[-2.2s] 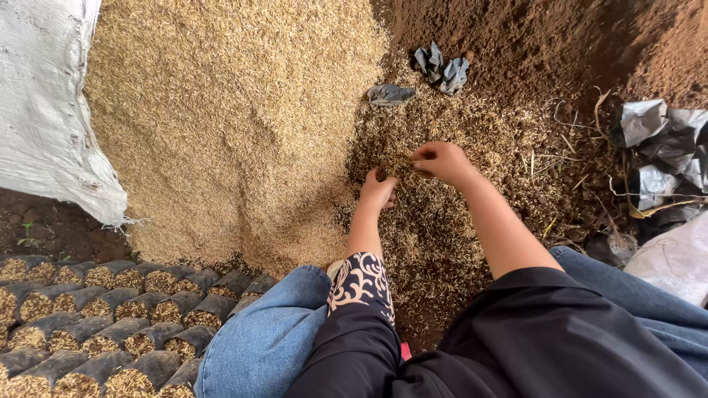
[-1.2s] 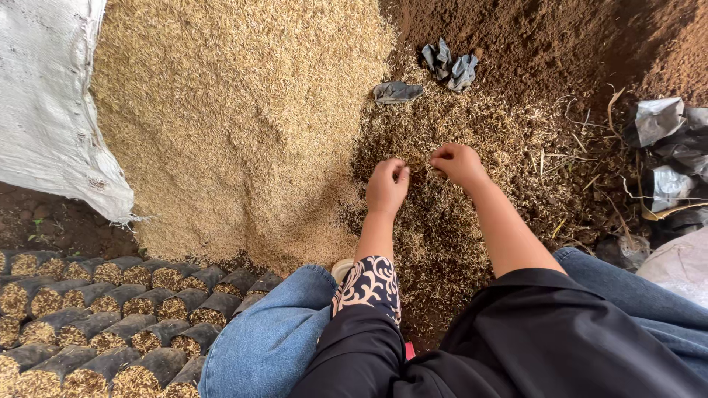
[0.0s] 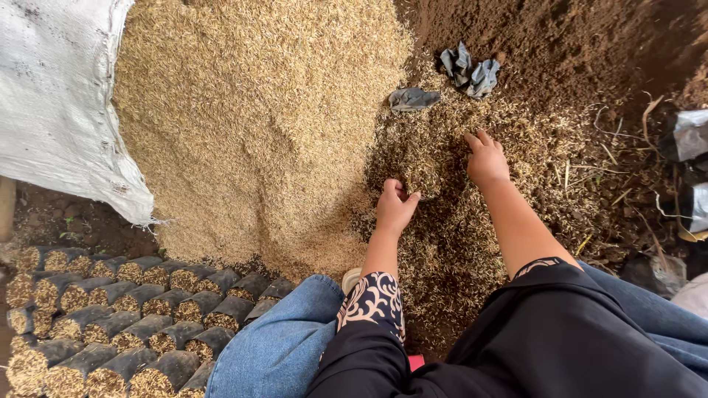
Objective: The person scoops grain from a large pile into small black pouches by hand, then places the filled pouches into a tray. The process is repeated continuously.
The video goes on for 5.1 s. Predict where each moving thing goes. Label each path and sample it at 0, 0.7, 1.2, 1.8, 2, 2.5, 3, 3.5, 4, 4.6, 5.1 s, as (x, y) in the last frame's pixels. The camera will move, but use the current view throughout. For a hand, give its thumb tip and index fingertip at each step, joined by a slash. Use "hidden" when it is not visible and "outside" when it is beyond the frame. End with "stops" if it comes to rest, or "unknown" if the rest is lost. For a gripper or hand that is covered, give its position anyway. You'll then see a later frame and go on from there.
black pouch filled with grain: (418, 186) (418, 190) (426, 182) (344, 134) (216, 214) outside outside outside outside outside outside
left hand: (418, 192)/(401, 187) (412, 182)/(407, 190) (412, 174)/(409, 187) (337, 114)/(332, 108) (234, 129)/(245, 139) (70, 382)/(86, 370) outside (97, 391)/(113, 385) (102, 384)/(123, 388) (113, 331)/(129, 327) (290, 153)/(294, 153)
right hand: (474, 153)/(468, 135) (425, 179)/(416, 174) (438, 169)/(444, 171) (385, 63)/(389, 66) (271, 101)/(277, 97) (93, 319)/(118, 297) (123, 321)/(140, 300) (152, 309)/(167, 294) (153, 304)/(171, 294) (150, 305)/(160, 288) (290, 145)/(293, 143)

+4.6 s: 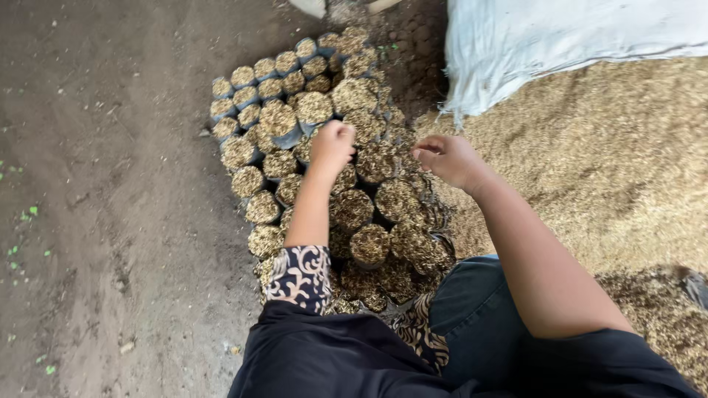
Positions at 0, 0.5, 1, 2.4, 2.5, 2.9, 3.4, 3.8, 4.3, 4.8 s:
small black plastic pouch: (695, 295) (695, 295) (695, 295) (632, 348) (639, 355) (628, 342) (603, 350) (598, 348) (616, 364) (636, 368)
left hand: (352, 127)/(352, 136) (610, 212)/(602, 213) (701, 370)/(686, 358) (590, 331)/(600, 329) (594, 329)/(586, 324) (614, 331)/(598, 337) (579, 320)/(566, 324) (580, 322)/(566, 320) (596, 334)/(594, 327) (578, 330)/(575, 326)
right hand: (413, 152)/(415, 151) (630, 213)/(622, 212) outside/(696, 367) (633, 354)/(625, 355) (627, 353)/(619, 355) (628, 351)/(615, 344) (617, 372)/(611, 366) (615, 353)/(607, 357) (642, 362)/(626, 351) (615, 351)/(603, 345)

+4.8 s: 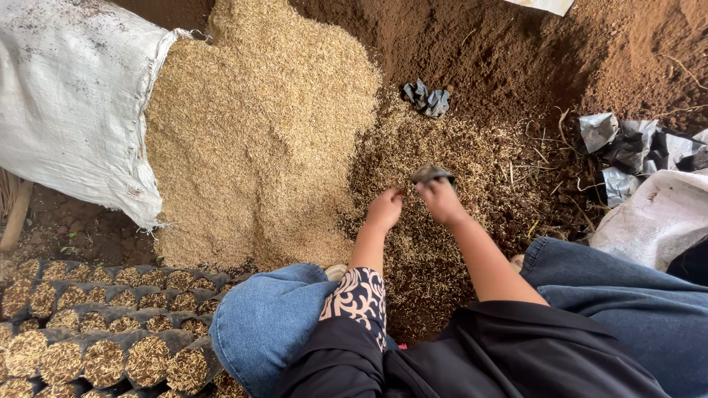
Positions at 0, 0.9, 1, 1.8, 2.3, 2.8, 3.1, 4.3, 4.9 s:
small black plastic pouch: (431, 177) (415, 194) (417, 194) (389, 200) (374, 192) (373, 185) (369, 182) (382, 189) (419, 201)
left hand: (399, 197)/(399, 194) (398, 187)/(397, 180) (400, 190)/(400, 185) (376, 190)/(376, 190) (361, 181)/(360, 185) (360, 174)/(359, 178) (354, 172)/(352, 172) (369, 181)/(366, 184) (408, 189)/(404, 188)
right hand: (418, 183)/(416, 185) (434, 175)/(417, 181) (438, 174)/(418, 179) (442, 179)/(434, 182) (432, 195)/(452, 184) (405, 215)/(424, 182) (405, 252)/(386, 233) (404, 219)/(408, 196) (433, 159)/(430, 161)

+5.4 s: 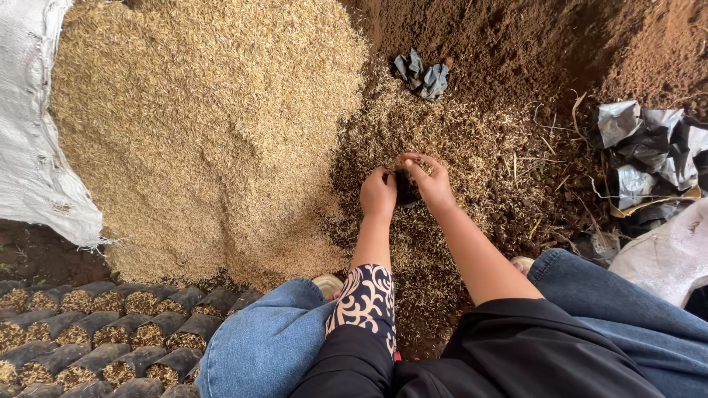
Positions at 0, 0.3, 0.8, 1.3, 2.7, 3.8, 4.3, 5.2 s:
left hand: (390, 175)/(386, 172) (387, 181)/(387, 165) (394, 179)/(382, 173) (390, 180)/(385, 184) (416, 191)/(412, 195) (391, 175)/(388, 181) (390, 178)/(383, 182) (387, 190)/(385, 186)
right hand: (408, 164)/(404, 155) (431, 164)/(430, 147) (438, 181)/(439, 174) (416, 182)/(426, 176) (433, 211)/(418, 192) (410, 205)/(400, 190) (416, 190)/(423, 187) (423, 168)/(404, 145)

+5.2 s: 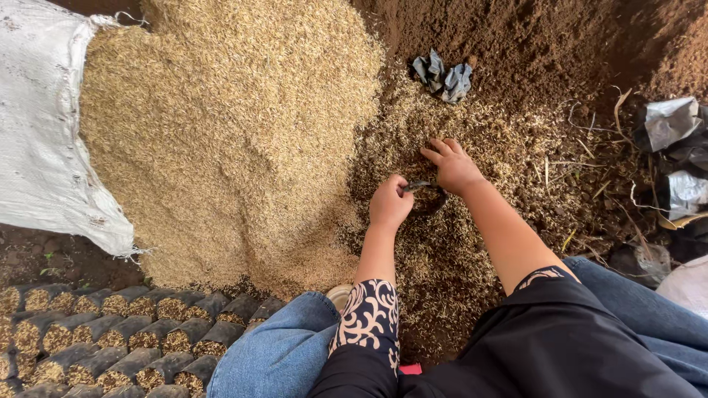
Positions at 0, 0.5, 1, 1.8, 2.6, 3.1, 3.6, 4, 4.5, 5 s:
small black plastic pouch: (423, 196) (427, 191) stops
left hand: (408, 194)/(405, 190) (410, 178)/(408, 179) (416, 183)/(415, 185) (417, 193)/(400, 196) (412, 197)/(407, 199) (424, 197)/(413, 215) (421, 196)/(415, 215) (421, 194)/(415, 214) (425, 197)/(419, 220) (424, 198)/(421, 218)
right hand: (446, 170)/(425, 147) (436, 186)/(429, 176) (437, 211)/(426, 186) (447, 181)/(450, 174) (458, 218)/(471, 185) (443, 176)/(435, 170) (473, 167)/(463, 158) (466, 216)/(469, 193) (440, 177)/(431, 164) (458, 204)/(454, 189)

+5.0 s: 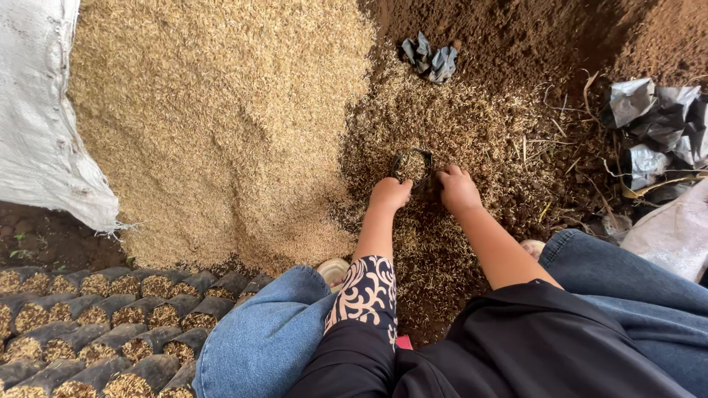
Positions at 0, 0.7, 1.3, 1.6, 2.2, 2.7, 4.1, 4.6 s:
small black plastic pouch: (413, 169) (410, 174) (414, 171) (412, 172) (408, 179) (388, 183) (415, 171) (413, 169)
left hand: (410, 181)/(407, 201) (408, 185)/(410, 202) (403, 173)/(397, 186) (403, 174)/(395, 183) (403, 167)/(382, 171) (366, 172)/(366, 177) (409, 177)/(405, 191) (406, 182)/(406, 188)
right hand: (441, 188)/(438, 173) (420, 175)/(404, 163) (433, 164)/(434, 158) (417, 177)/(435, 167) (391, 121)/(391, 104) (384, 169)/(381, 148) (444, 204)/(438, 186) (430, 168)/(415, 158)

